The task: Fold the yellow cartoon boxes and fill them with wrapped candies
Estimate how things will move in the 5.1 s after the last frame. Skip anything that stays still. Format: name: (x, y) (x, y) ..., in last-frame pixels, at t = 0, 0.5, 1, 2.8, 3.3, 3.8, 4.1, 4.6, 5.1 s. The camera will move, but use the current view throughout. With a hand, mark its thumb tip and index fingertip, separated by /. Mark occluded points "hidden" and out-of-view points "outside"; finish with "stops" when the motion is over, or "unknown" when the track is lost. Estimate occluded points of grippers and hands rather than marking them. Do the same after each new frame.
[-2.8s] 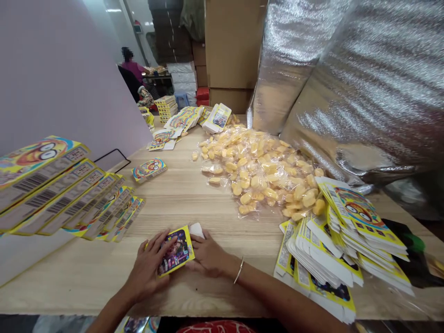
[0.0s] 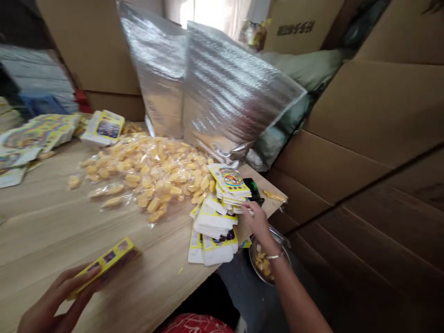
yellow cartoon box: hidden hidden (109, 260) (69, 261) outside outside stops
yellow cartoon box: (230, 179) (230, 179) (230, 179) hidden hidden (213, 181) (139, 234) (129, 321) (110, 329)
right hand: (244, 208)/(240, 207) (259, 195)/(262, 200) (264, 206)/(265, 209) unknown

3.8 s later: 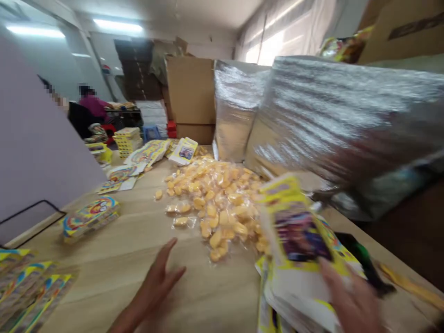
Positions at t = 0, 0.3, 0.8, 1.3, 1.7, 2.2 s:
yellow cartoon box: (300, 236) (211, 288) outside outside outside outside
left hand: (179, 260)/(176, 237) (198, 307)/(200, 275) outside outside outside outside/(149, 327)
right hand: (302, 271)/(300, 265) (241, 313)/(229, 293) outside outside (190, 318)/(190, 306) outside/(179, 327)

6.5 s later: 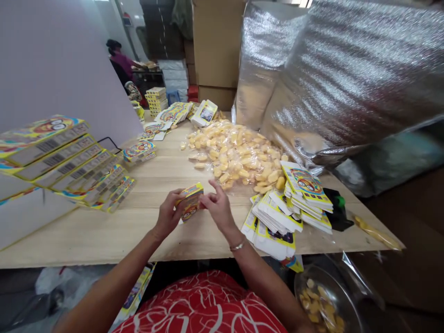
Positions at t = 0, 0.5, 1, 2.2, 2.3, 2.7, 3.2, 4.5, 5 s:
yellow cartoon box: (189, 202) (198, 207) (168, 223) (164, 201) (163, 200) (159, 204) (158, 203) (174, 212) (174, 212)
left hand: (185, 202)/(187, 199) (189, 196)/(193, 192) (152, 236)/(154, 223) (139, 230)/(134, 228) (138, 231)/(134, 229) (138, 231)/(134, 227) (138, 230)/(134, 226) (183, 173)/(179, 163) (170, 131)/(156, 123)
right hand: (201, 195)/(209, 181) (193, 200)/(197, 188) (198, 211)/(193, 203) (196, 212)/(196, 207) (196, 212)/(196, 208) (198, 212)/(196, 209) (198, 213)/(197, 209) (206, 198)/(201, 193) unknown

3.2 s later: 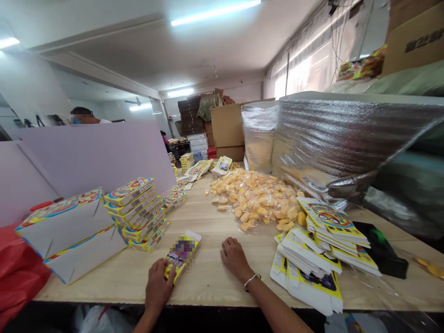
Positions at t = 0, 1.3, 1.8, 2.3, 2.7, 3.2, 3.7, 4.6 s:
yellow cartoon box: (181, 254) (196, 269) stops
small bunch of flat cartoon boxes: (185, 181) (185, 181) (187, 179) (188, 183) (192, 189) (201, 190) (201, 197) (201, 197)
left hand: (172, 268)/(169, 265) (208, 216)/(204, 206) (196, 182)/(186, 177) (197, 185)/(192, 182) (192, 181)/(184, 181) (201, 188)/(195, 188) (202, 193)/(193, 191) (201, 191)/(192, 190)
right hand: (224, 252)/(222, 249) (230, 239)/(225, 234) unknown

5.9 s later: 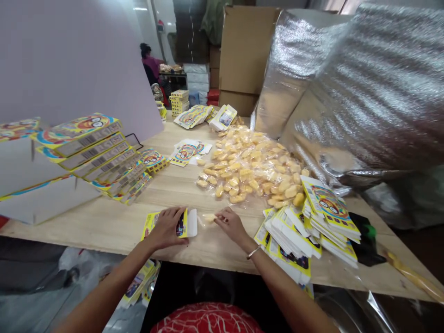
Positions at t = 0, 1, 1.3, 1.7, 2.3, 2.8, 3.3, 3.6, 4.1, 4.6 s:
yellow cartoon box: (169, 224) (170, 224) (168, 225) (169, 225) (169, 224) (169, 225) (168, 224) (168, 225) (169, 226) (186, 242)
wrapped yellow candy: (209, 218) (197, 213) (197, 213) (192, 222) hidden hidden hidden hidden hidden hidden
wrapped yellow candy: hidden (213, 224) (189, 231) hidden hidden hidden hidden hidden hidden hidden
wrapped yellow candy: hidden hidden hidden hidden (197, 204) (206, 218) (189, 231) hidden hidden hidden
wrapped yellow candy: (203, 183) (203, 183) (203, 183) (203, 183) (199, 195) (204, 207) (198, 208) (192, 223) hidden hidden
left hand: (187, 241)/(187, 208) (186, 244)/(188, 210) (186, 245)/(188, 211) (185, 244)/(187, 211) (185, 245)/(187, 211) (185, 245)/(188, 211) (186, 244)/(188, 211) (185, 245)/(188, 211) (185, 241)/(189, 211) (180, 232)/(186, 224)
right hand: (215, 220)/(213, 217) (212, 226)/(209, 222) (194, 238)/(184, 238) (193, 233)/(187, 217) (199, 211)/(197, 210) (205, 225)/(199, 226) (197, 215)/(196, 206) (198, 226)/(191, 223) (183, 233)/(181, 219) (202, 227)/(205, 219)

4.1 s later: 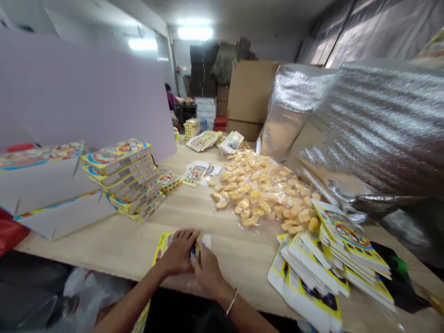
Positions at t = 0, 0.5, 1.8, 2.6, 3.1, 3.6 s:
yellow cartoon box: (178, 250) (200, 274) outside hidden hidden (223, 251)
left hand: (198, 267)/(203, 233) (201, 254)/(203, 246) (225, 290)/(230, 292) unknown
right hand: (196, 258)/(194, 241) (221, 249)/(223, 241) (255, 301)/(247, 297) (436, 313)/(420, 304) (420, 291)/(416, 291) (411, 296)/(403, 296)

